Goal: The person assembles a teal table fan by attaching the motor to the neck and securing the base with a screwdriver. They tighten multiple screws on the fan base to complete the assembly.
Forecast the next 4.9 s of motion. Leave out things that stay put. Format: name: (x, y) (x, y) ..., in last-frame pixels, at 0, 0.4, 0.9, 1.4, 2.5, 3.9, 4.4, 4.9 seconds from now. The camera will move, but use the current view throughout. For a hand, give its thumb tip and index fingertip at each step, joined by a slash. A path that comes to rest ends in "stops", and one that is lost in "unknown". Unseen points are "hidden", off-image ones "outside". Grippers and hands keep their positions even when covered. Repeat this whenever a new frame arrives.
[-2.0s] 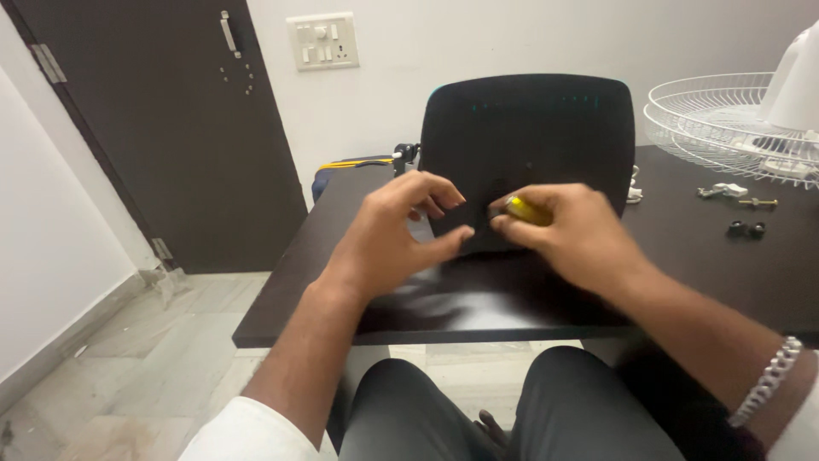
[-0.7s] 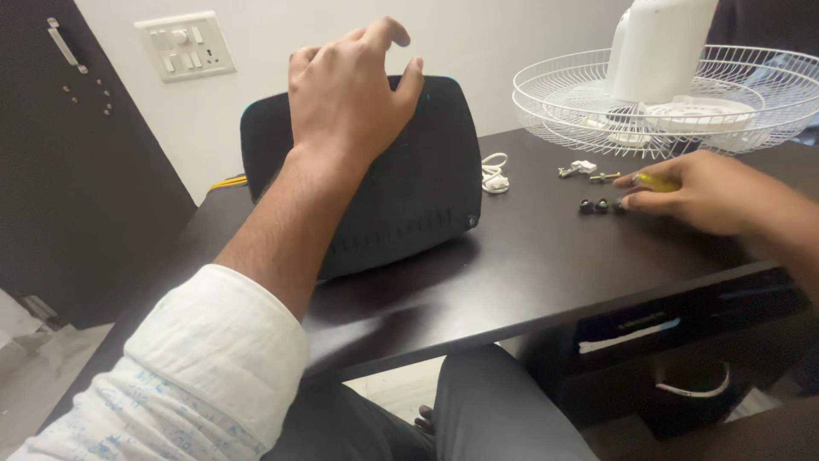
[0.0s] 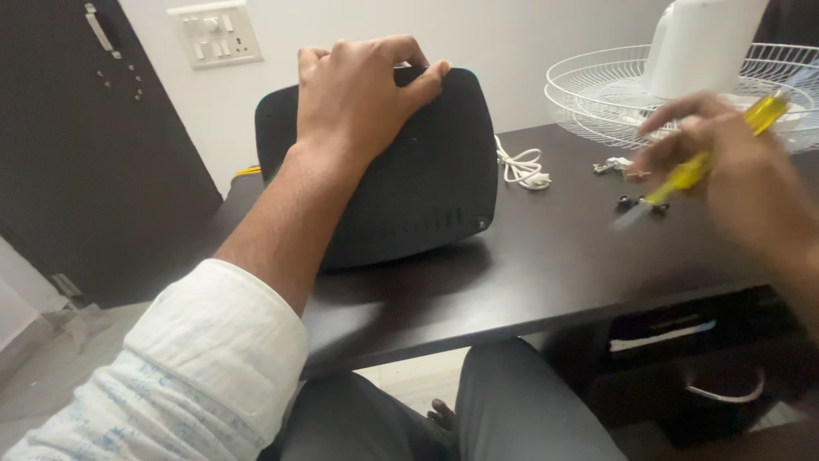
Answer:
yellow screwdriver: (691, 172) (562, 249) (528, 250) (525, 259) (524, 241) (508, 233) (512, 237) (523, 233)
left hand: (444, 70)/(417, 70) (443, 72)/(417, 75) (432, 75)/(406, 78) (434, 76)/(406, 79) (434, 117)/(413, 67) stops
right hand: (698, 118)/(653, 149) (527, 245)/(531, 226) (502, 250)/(514, 237) (494, 260)/(506, 245) (491, 253)/(513, 237) (514, 223)/(518, 261) (499, 263)/(520, 264) (501, 234)/(531, 214)

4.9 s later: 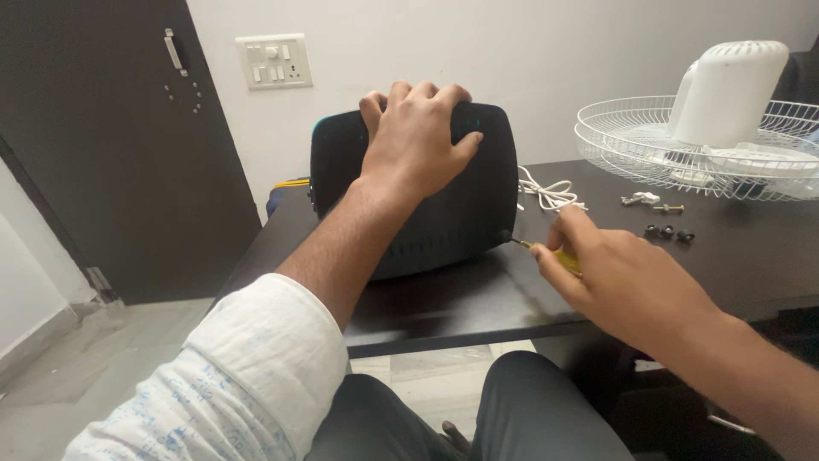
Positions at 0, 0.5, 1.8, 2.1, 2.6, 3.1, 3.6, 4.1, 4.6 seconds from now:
yellow screwdriver: (553, 255) (551, 238) (551, 262) (549, 261) (548, 255) (539, 261) (538, 249) (543, 244) (559, 237)
left hand: (475, 141)/(462, 103) (475, 141)/(463, 103) (471, 138)/(457, 102) (470, 140)/(457, 102) (500, 214)/(518, 145) (518, 246)/(527, 243) (473, 195)/(519, 151) (416, 101)/(374, 103) (418, 102)/(376, 104)
right hand: (533, 254)/(561, 238) (561, 254)/(557, 249) (548, 278)/(558, 254) (542, 280)/(552, 252) (543, 275)/(559, 249) (548, 277)/(553, 238) (540, 267)/(535, 242) (550, 266)/(544, 237) (580, 247)/(581, 226)

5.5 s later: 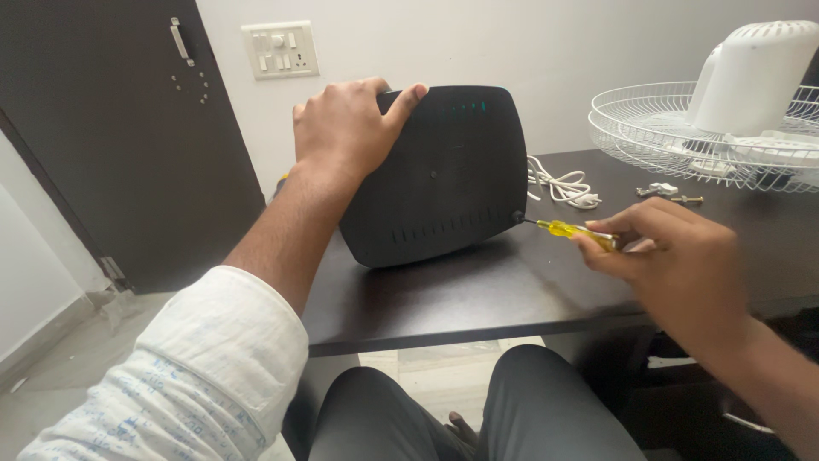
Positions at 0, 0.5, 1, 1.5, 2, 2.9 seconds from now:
yellow screwdriver: (571, 232) (565, 220) stops
right hand: (583, 241)/(592, 224) (571, 243)/(564, 202) (582, 230)/(589, 192) (580, 238)/(578, 202) (577, 234)/(574, 193) (587, 230)/(590, 200)

